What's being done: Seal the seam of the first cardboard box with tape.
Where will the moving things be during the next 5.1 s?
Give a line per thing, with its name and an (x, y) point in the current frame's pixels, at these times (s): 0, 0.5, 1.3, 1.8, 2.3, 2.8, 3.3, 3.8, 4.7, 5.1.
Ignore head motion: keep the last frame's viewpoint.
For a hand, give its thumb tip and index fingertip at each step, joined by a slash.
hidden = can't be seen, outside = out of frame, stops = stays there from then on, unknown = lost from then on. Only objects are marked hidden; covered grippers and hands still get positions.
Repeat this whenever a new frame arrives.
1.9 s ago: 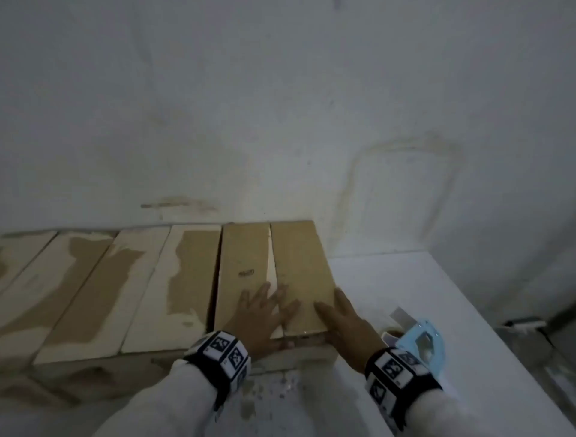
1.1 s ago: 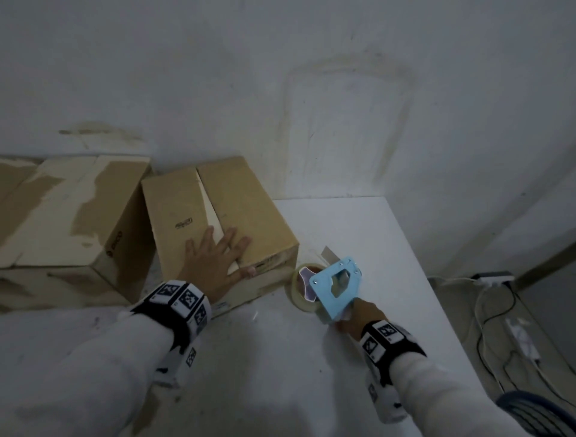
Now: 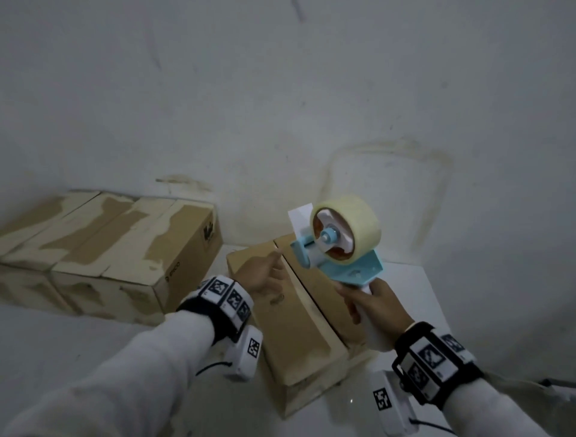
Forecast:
plain brown cardboard box: (301, 320) (301, 320) (301, 320) (301, 320) (301, 320) (301, 320) (301, 320) (300, 321) (296, 313) (265, 276)
blue tape dispenser with tape roll: (342, 248) (320, 227) (306, 236) (300, 228) (302, 227) (297, 234) (290, 233) (286, 235) (334, 296) (302, 262)
left hand: (282, 249)/(289, 271) (281, 233)/(292, 253) (277, 253)/(279, 249) (273, 233)/(281, 226) (266, 223)/(268, 213) (267, 237)/(271, 236) (261, 245)/(263, 249) (269, 248)/(275, 248) (279, 255)/(270, 233) (301, 304)/(273, 259)
right hand: (333, 285)/(347, 297) (319, 270)/(327, 279) (309, 277)/(316, 279) (304, 272)/(311, 280) (303, 270)/(315, 288) (300, 271)/(312, 289) (299, 272)/(307, 282) (296, 270)/(297, 272) (336, 339)/(343, 348) (305, 300)/(310, 304)

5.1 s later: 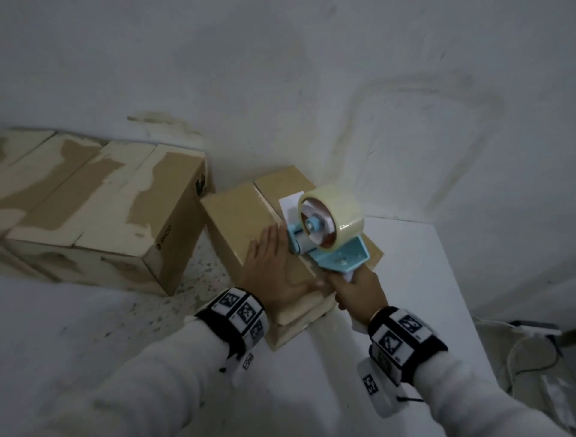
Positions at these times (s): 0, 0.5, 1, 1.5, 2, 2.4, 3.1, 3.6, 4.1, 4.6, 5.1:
plain brown cardboard box: (275, 243) (276, 242) (282, 238) (288, 239) (299, 242) (295, 238) (295, 237) (317, 267) (295, 265) stops
blue tape dispenser with tape roll: (329, 234) (328, 236) (355, 263) (364, 265) (404, 318) (387, 317) (397, 314) (409, 248) (340, 217) (302, 217) (286, 227)
left hand: (323, 280)/(286, 225) (336, 304)/(290, 237) (328, 298)/(294, 235) (326, 298)/(332, 247) (325, 297)/(329, 247) (338, 283)/(327, 246) (342, 277)/(326, 243) (324, 309)/(338, 269) (263, 210)/(282, 232) (237, 204)/(262, 234) (226, 224)/(230, 226)
right hand: (327, 275)/(333, 279) (332, 274)/(333, 281) (362, 314)/(365, 321) (374, 321)/(375, 319) (412, 382)/(413, 372) (389, 369)/(396, 365) (395, 357)/(408, 357) (398, 305)/(414, 312) (333, 276)/(343, 273) (302, 271)/(310, 268) (292, 282)/(297, 277)

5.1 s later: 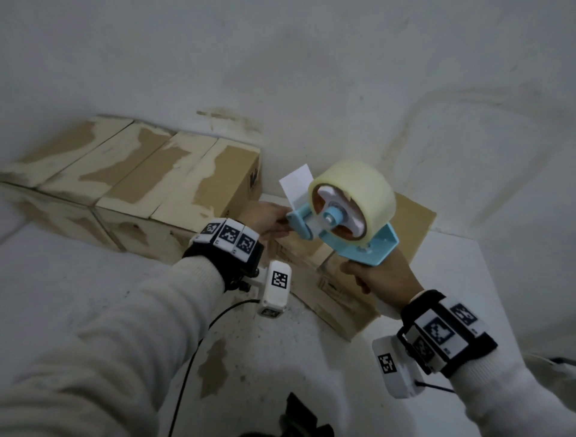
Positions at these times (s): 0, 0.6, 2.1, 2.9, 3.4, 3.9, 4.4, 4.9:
plain brown cardboard box: (340, 261) (340, 261) (349, 237) (350, 238) (360, 244) (365, 249) (359, 246) (358, 243)
blue tape dispenser with tape roll: (347, 219) (344, 250) (389, 283) (412, 299) (450, 335) (453, 343) (428, 338) (444, 331)
left hand: (284, 212)/(289, 215) (257, 224)/(259, 229) (317, 255)/(282, 217) (343, 289)/(339, 249) (369, 300)/(338, 247) (389, 329)/(368, 315) (382, 330)/(364, 311) (387, 331)/(365, 315)
right hand: (346, 271)/(354, 266) (347, 291)/(346, 279) (409, 338)/(413, 332) (430, 354)/(429, 345) (464, 395)/(473, 391) (464, 396)/(478, 394) (438, 385)/(455, 385) (445, 386)/(460, 385)

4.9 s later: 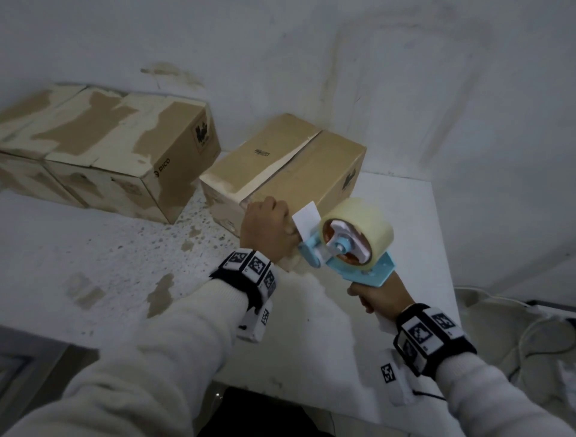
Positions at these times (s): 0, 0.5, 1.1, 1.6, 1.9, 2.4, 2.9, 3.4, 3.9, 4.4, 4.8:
plain brown cardboard box: (286, 178) (278, 216) (285, 226) (285, 226) (285, 226) (285, 226) (285, 226) (285, 226) (274, 214) (279, 223) (277, 218)
blue tape dispenser with tape roll: (351, 246) (362, 189) (368, 145) (382, 158) (390, 158) (391, 198) (387, 200) (385, 200) (372, 192) (375, 181) (388, 208)
left hand: (298, 248)/(281, 237) (233, 266)/(236, 232) (316, 110)/(327, 156) (332, 152)/(338, 155) (332, 123)/(333, 128) (324, 137)/(324, 132) (327, 146)/(324, 143) (328, 148)/(318, 137) (325, 149)/(316, 156) (325, 158)/(312, 157) (326, 155)/(315, 139)
right hand: (351, 293)/(359, 289) (346, 238)/(357, 244) (342, 201)/(350, 200) (351, 205)/(356, 205) (361, 206)/(366, 202) (365, 230)/(372, 234) (362, 229)/(372, 230) (358, 223)/(371, 223) (351, 221)/(361, 217) (360, 221)/(368, 215) (369, 248)/(376, 250)

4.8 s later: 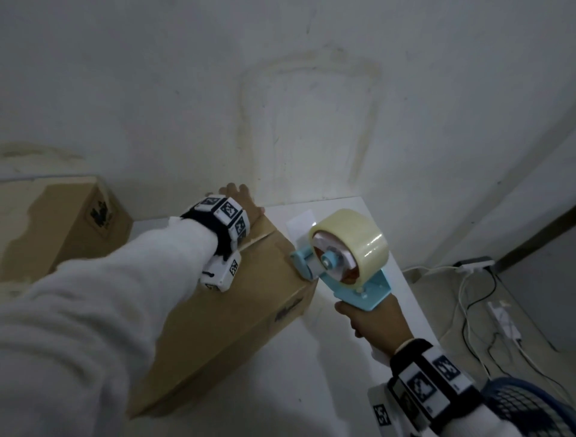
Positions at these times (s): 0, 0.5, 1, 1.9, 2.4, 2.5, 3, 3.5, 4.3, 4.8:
plain brown cardboard box: (229, 302) (200, 286) (201, 286) (207, 283) (206, 286) (205, 285) (208, 284) (208, 285) (207, 286) (207, 281)
blue tape dispenser with tape roll: (345, 259) (332, 243) (334, 238) (369, 277) (347, 278) (346, 276) (351, 276) (351, 271) (354, 286) (354, 321)
left hand: (262, 210)/(243, 193) (307, 293)/(290, 234) (307, 285)/(298, 240) (308, 281)/(312, 264) (309, 271)/(302, 240) (308, 272)/(302, 241) (312, 270)/(304, 241) (316, 270)/(303, 241) (313, 272)/(302, 239) (318, 276)/(297, 238)
right hand: (339, 308)/(348, 310) (341, 305)/(344, 302) (356, 309)/(361, 311) (385, 355)/(391, 353) (357, 346)/(363, 348) (353, 345)/(361, 349) (350, 350)/(365, 350) (352, 349)/(367, 351) (364, 365)/(373, 366) (377, 369)/(380, 353)

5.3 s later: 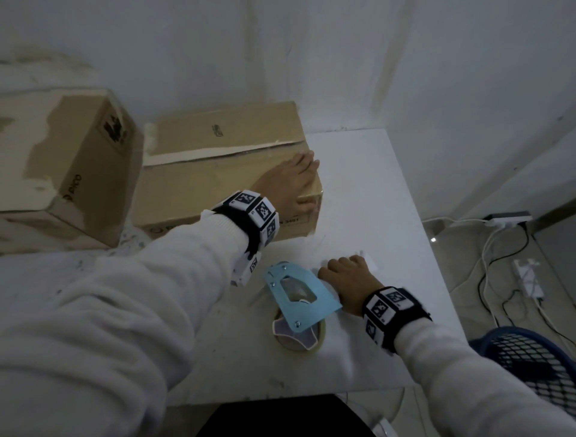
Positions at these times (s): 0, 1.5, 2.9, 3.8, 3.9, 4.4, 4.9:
plain brown cardboard box: (227, 174) (223, 172) (243, 179) (242, 178) (241, 179) (239, 179) (222, 175)
blue tape dispenser with tape roll: (301, 302) (324, 301) stops
left hand: (317, 206)/(316, 158) (169, 185)/(143, 159) (167, 128)/(169, 136) (166, 123)/(151, 134) (166, 123)/(156, 138) (165, 133)/(159, 136) (158, 161)/(164, 156)
right hand: (335, 301)/(321, 279) (306, 181)/(314, 162) (301, 112)/(298, 108) (299, 114)/(304, 113) (296, 113)/(299, 119) (289, 121)/(297, 127) (283, 166)/(287, 159)

